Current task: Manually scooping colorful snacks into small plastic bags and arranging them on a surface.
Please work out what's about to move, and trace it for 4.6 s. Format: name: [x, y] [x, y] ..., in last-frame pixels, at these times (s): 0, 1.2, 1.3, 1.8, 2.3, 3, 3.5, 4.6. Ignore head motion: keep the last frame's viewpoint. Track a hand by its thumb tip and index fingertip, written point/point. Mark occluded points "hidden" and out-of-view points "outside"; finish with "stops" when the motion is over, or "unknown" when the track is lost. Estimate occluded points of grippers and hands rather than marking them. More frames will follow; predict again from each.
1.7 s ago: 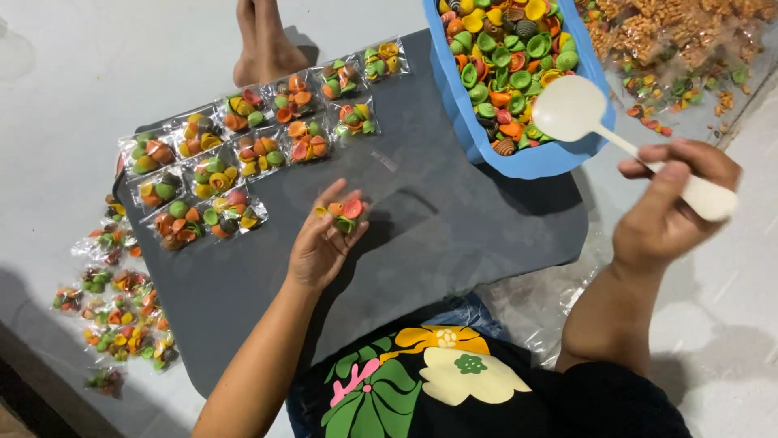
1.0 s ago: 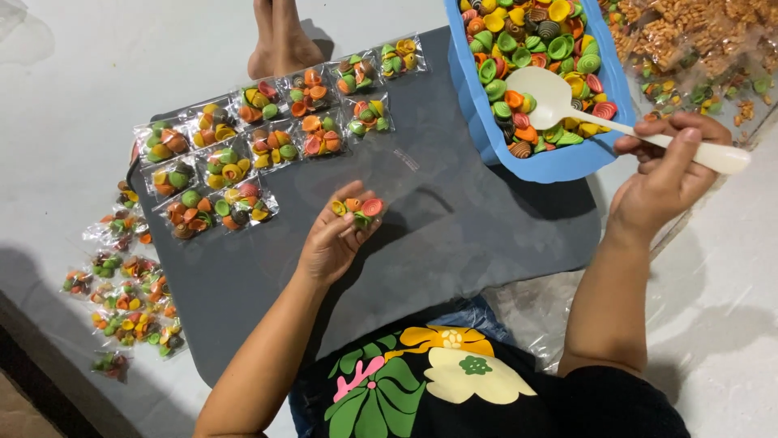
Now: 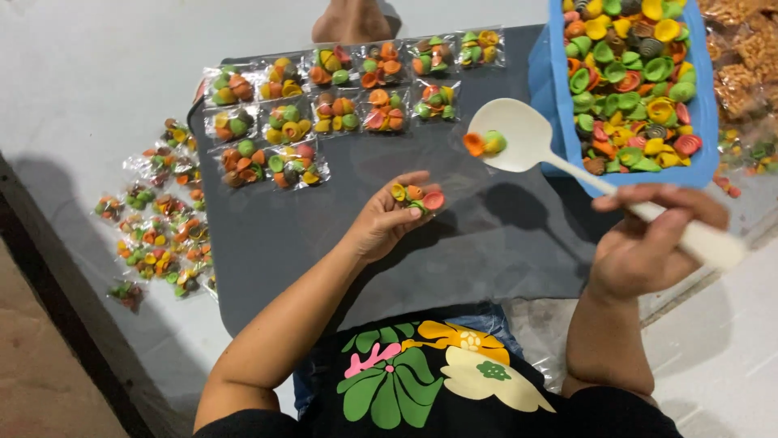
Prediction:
white plastic spoon: [569, 168] [566, 151] [603, 141] [659, 123] [626, 135] [612, 140] stops
small clear bag of colorful snacks: [421, 197] [392, 179] [392, 179] [391, 179] [397, 175] [411, 182] [420, 193] [418, 192]
left hand: [417, 213]/[424, 175] [382, 178]/[391, 164] [383, 179]/[393, 163] [381, 175]/[390, 163] [386, 180]/[392, 156] [410, 187]/[407, 168] [409, 185]/[411, 174] [413, 196]/[406, 172]
right hand: [686, 213]/[680, 191] [577, 240]/[575, 227] [593, 237]/[586, 220] [601, 191]/[610, 174] [543, 216]/[588, 159] [428, 201]/[436, 155] [433, 183]/[431, 177] [445, 183]/[427, 178]

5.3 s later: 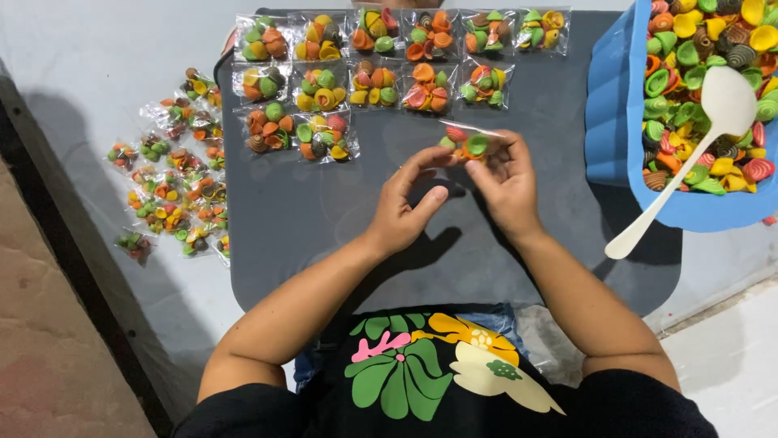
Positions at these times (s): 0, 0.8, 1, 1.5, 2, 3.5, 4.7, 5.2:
small clear bag of colorful snacks: [467, 146] [460, 155] [460, 157] [549, 67] [456, 154] [453, 189] [451, 187] [459, 193]
left hand: [447, 185]/[447, 146] [450, 172]/[439, 135] [445, 165]/[436, 136] [435, 166]/[430, 131] [468, 207]/[450, 130] [458, 198]/[464, 175] [454, 192]/[464, 169] [455, 195]/[468, 174]
right hand: [464, 165]/[484, 137] [460, 167]/[468, 132] [466, 166]/[472, 132] [559, 67]/[581, 47] [450, 187]/[494, 123] [508, 192]/[526, 172] [520, 194]/[537, 171] [553, 178]/[569, 162]

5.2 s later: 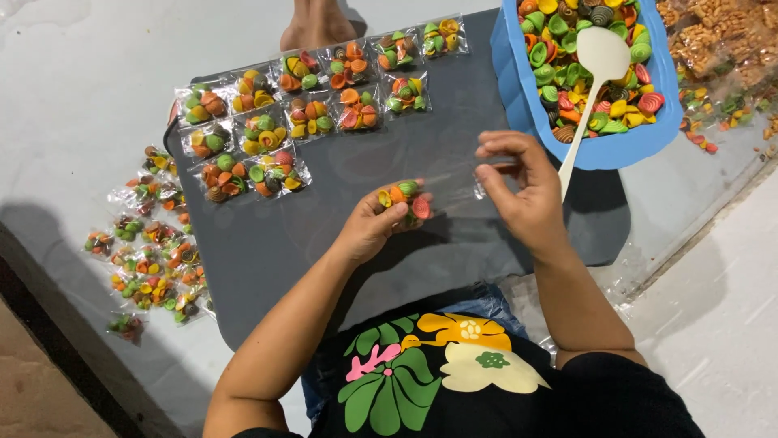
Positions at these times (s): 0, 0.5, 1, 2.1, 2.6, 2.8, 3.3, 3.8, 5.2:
white plastic spoon: [588, 107] [588, 107] [588, 107] [676, 107] [676, 109] [666, 119] [536, 154] [520, 173] [587, 129]
small clear bag of colorful snacks: [407, 200] [403, 199] [401, 193] [397, 194] [398, 197] [398, 196] [400, 199] [402, 197] [378, 191]
left hand: [407, 203]/[417, 182] [404, 203]/[412, 178] [376, 182]/[404, 172] [370, 186]/[399, 175] [371, 187]/[399, 175] [372, 186]/[399, 174] [373, 183]/[404, 173] [376, 186]/[405, 176] [378, 194]/[377, 173]
right hand: [477, 165]/[485, 149] [469, 213]/[483, 206] [559, 188]/[567, 149] [760, 133]/[764, 121] outside outside [654, 169]/[656, 151] [625, 204]/[630, 192] [387, 226]/[398, 158]

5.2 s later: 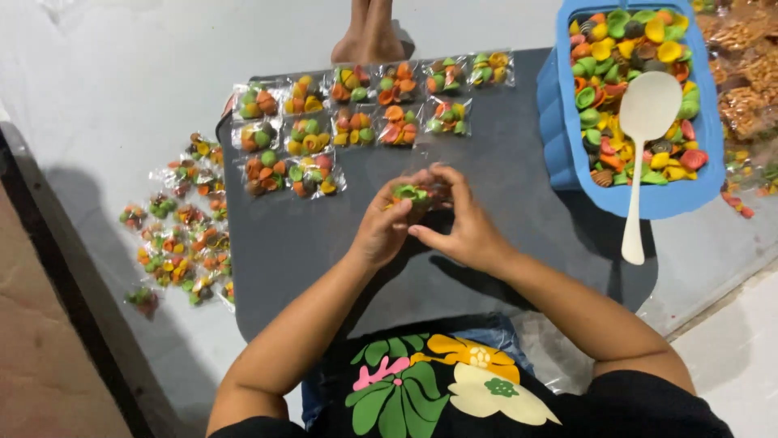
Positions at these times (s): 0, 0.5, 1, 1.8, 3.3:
small clear bag of colorful snacks: [411, 196] [426, 205] [433, 216] [451, 243] [464, 207]
left hand: [411, 200]/[413, 179] [428, 217]/[429, 183] [430, 204]/[430, 193] [425, 208]/[426, 201] [438, 218]/[430, 185]
right hand: [414, 231]/[437, 167] [432, 213]/[440, 185] [433, 220]/[436, 195] [452, 214]/[452, 208] [454, 204]/[469, 181]

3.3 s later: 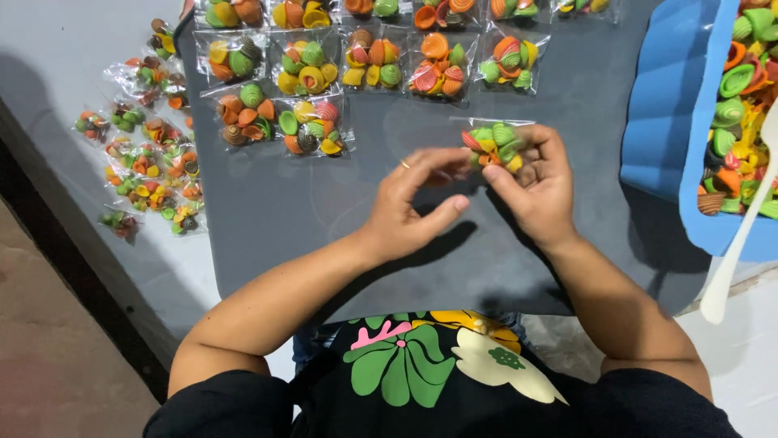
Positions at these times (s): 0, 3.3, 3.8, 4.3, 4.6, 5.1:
small clear bag of colorful snacks: [494, 146] [557, 95] stops
empty clear plastic bag: hidden hidden [641, 224] outside [665, 347] [456, 241]
right hand: [490, 168]/[518, 136] [759, 295]/[770, 290] [631, 240]/[643, 237] outside [687, 368]/[717, 385] [464, 243]/[485, 207]

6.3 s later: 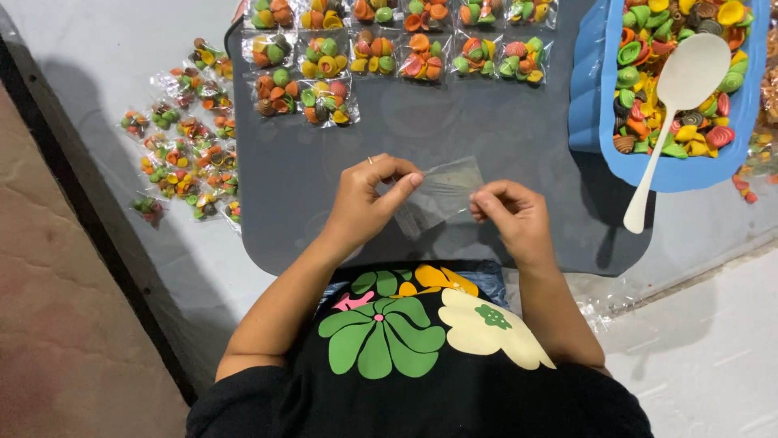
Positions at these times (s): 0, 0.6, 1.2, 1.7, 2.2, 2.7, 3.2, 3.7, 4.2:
white plastic spoon: [663, 133] [663, 133] [663, 133] [663, 133] [663, 133] [663, 133] [663, 133] [699, 164] outside
empty clear plastic bag: [440, 193] [448, 168] [427, 151] [460, 176] [469, 175] [479, 174] [451, 148] [443, 143] [444, 149]
left hand: [419, 176]/[419, 179] [417, 169]/[405, 119] [434, 177]/[427, 175] [436, 197]/[434, 171] [429, 167]/[435, 165] [463, 193]/[472, 168] [432, 158]/[464, 156] [417, 147]/[454, 148] [419, 151]/[454, 150]
right hand: [477, 196]/[474, 198] [478, 177]/[491, 175] [475, 199]/[491, 178] [468, 182]/[468, 181] [451, 198]/[454, 164] [467, 210]/[465, 174] [587, 262]/[650, 198] [665, 227]/[687, 206] outside

